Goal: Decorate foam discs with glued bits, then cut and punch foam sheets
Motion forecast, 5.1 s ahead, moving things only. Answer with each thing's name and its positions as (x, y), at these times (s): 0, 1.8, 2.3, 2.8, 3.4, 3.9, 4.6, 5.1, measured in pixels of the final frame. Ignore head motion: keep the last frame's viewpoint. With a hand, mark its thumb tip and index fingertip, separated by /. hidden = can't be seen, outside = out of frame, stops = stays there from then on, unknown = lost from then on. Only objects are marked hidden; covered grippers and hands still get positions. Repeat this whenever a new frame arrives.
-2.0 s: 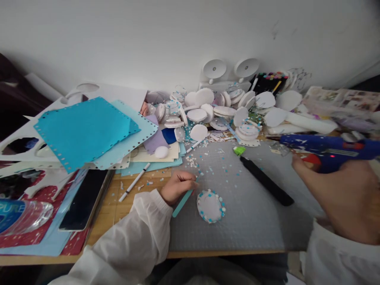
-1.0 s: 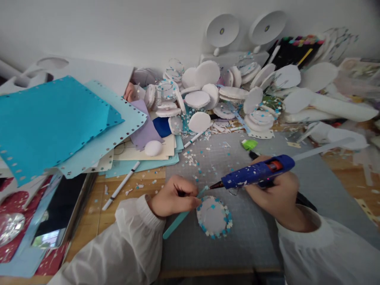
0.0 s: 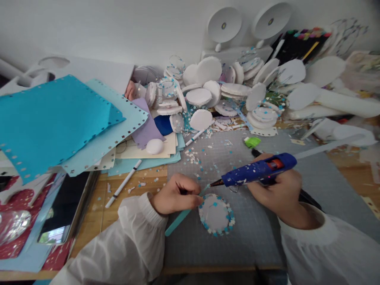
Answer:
blue hot glue gun: (262, 170) (346, 169) stops
teal tweezers: (183, 214) (194, 214) (192, 200) (219, 188) (261, 169) (239, 173) (244, 174) (243, 174)
white foam disc rimmed with blue and white dots: (216, 215) (216, 215) (216, 215) (216, 215) (216, 215) (214, 211) (207, 208) (206, 208)
left hand: (205, 201)/(182, 204) (205, 188)/(206, 204) (194, 174)/(184, 192) (197, 174)/(179, 193) (215, 227)/(220, 184) (216, 246)/(217, 195) (218, 240)/(223, 196) (217, 239)/(224, 198)

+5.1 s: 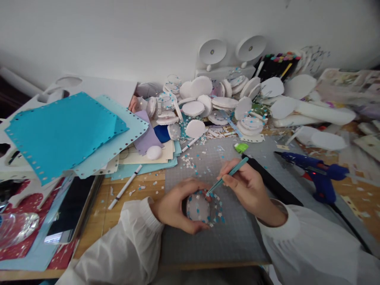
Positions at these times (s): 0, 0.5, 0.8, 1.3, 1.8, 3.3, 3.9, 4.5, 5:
teal tweezers: (229, 175) (227, 176) (225, 176) (228, 174) (233, 166) (225, 180) (228, 181) (229, 188) (229, 182)
white foam disc rimmed with blue and white dots: (200, 207) (200, 207) (199, 207) (201, 207) (205, 202) (206, 204) (206, 201) (205, 199) (207, 198)
left hand: (207, 233)/(214, 197) (208, 233)/(214, 196) (207, 232)/(211, 201) (207, 235)/(211, 196) (208, 225)/(205, 184) (205, 213)/(213, 188) (211, 217)/(209, 182) (213, 217)/(209, 183) (209, 207)/(208, 201)
right hand: (223, 176)/(224, 176) (222, 176)/(223, 176) (221, 175)/(221, 175) (225, 172)/(225, 172) (225, 168)/(221, 176) (214, 188)/(218, 194) (212, 188)/(220, 196) (210, 191)/(217, 200) (211, 186)/(217, 195)

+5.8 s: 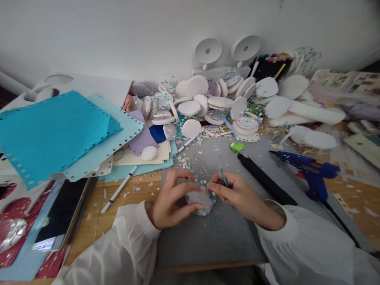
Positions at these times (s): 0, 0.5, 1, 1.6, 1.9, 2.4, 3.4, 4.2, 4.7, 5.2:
teal tweezers: (224, 179) (221, 181) (221, 181) (234, 169) (234, 159) (229, 163) (216, 167) (218, 166) (218, 171) (219, 170)
white foam disc rimmed with blue and white dots: (201, 198) (198, 198) (200, 198) (199, 199) (200, 200) (197, 208) stops
left hand: (204, 209)/(202, 189) (209, 226)/(206, 180) (208, 227)/(207, 181) (207, 231)/(207, 182) (206, 233)/(207, 184) (182, 180)/(177, 184) (161, 167)/(150, 185) (172, 165)/(164, 185) (191, 174)/(192, 173) (192, 175)/(191, 179)
right hand: (207, 184)/(213, 192) (205, 186)/(209, 194) (203, 185)/(205, 193) (245, 145)/(228, 164) (225, 155)/(224, 159) (219, 161)/(222, 162) (206, 167)/(208, 169) (210, 165)/(214, 167) (210, 170)/(215, 172) (211, 169)/(215, 171)

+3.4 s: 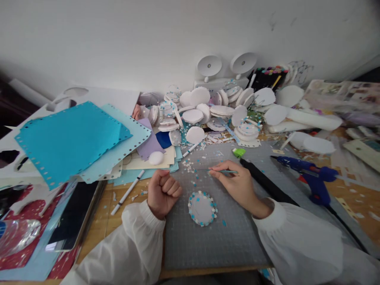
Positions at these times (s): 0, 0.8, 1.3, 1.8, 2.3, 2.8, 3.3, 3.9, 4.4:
teal tweezers: (220, 171) (222, 169) (222, 174) (223, 173) (224, 171) (224, 171) (230, 174) (226, 177) (229, 172)
left hand: (169, 171)/(158, 187) (179, 168)/(172, 187) (197, 177)/(198, 176) (197, 178)/(196, 182) (198, 178)/(195, 182) (199, 182)/(198, 183) (200, 183)/(201, 183) (201, 183)/(201, 191) (201, 183)/(203, 188)
right hand: (211, 171)/(213, 172) (215, 168)/(218, 170) (215, 173)/(219, 175) (215, 172)/(219, 174) (217, 171)/(221, 172) (218, 170)/(222, 172) (222, 176)/(226, 175) (219, 177)/(223, 178) (221, 172)/(225, 173)

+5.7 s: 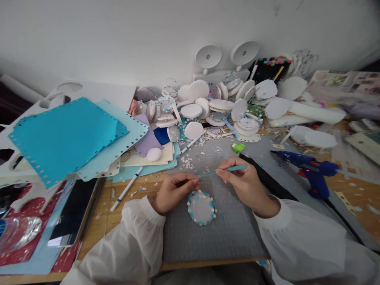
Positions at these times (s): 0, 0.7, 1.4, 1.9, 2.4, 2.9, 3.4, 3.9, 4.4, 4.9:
blue hot glue gun: (311, 166) (311, 166) (311, 166) (309, 165) (280, 170) (243, 176) (244, 171) stops
teal tweezers: (226, 170) (227, 205) (181, 199) (174, 204) (177, 209) stops
left hand: (201, 180)/(201, 187) (188, 178)/(195, 189) (185, 177)/(185, 194) (187, 185)/(181, 202) (191, 192)/(184, 206) (192, 195)/(183, 210) stops
right hand: (216, 170)/(222, 171) (219, 196)/(211, 198) (287, 207)/(292, 200) (299, 177)/(303, 176) unknown

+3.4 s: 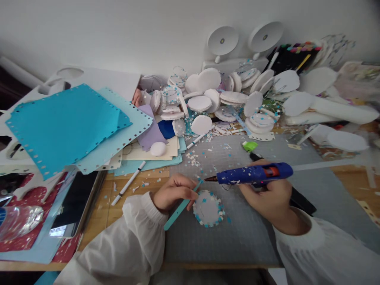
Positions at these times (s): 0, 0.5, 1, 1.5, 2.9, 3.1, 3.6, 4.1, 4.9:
blue hot glue gun: (258, 173) (254, 174) (255, 175) (256, 175) (353, 179) stops
teal tweezers: (182, 207) (181, 209) (181, 208) (181, 208) (188, 206) (192, 205) (216, 195) (245, 184) (245, 187)
left hand: (198, 197)/(190, 211) (196, 196)/(190, 211) (196, 197)/(190, 211) (197, 197)/(191, 212) (197, 183)/(198, 200) (197, 179)/(201, 196) (197, 178)/(183, 191) (206, 195)/(207, 189) (207, 217)/(216, 194)

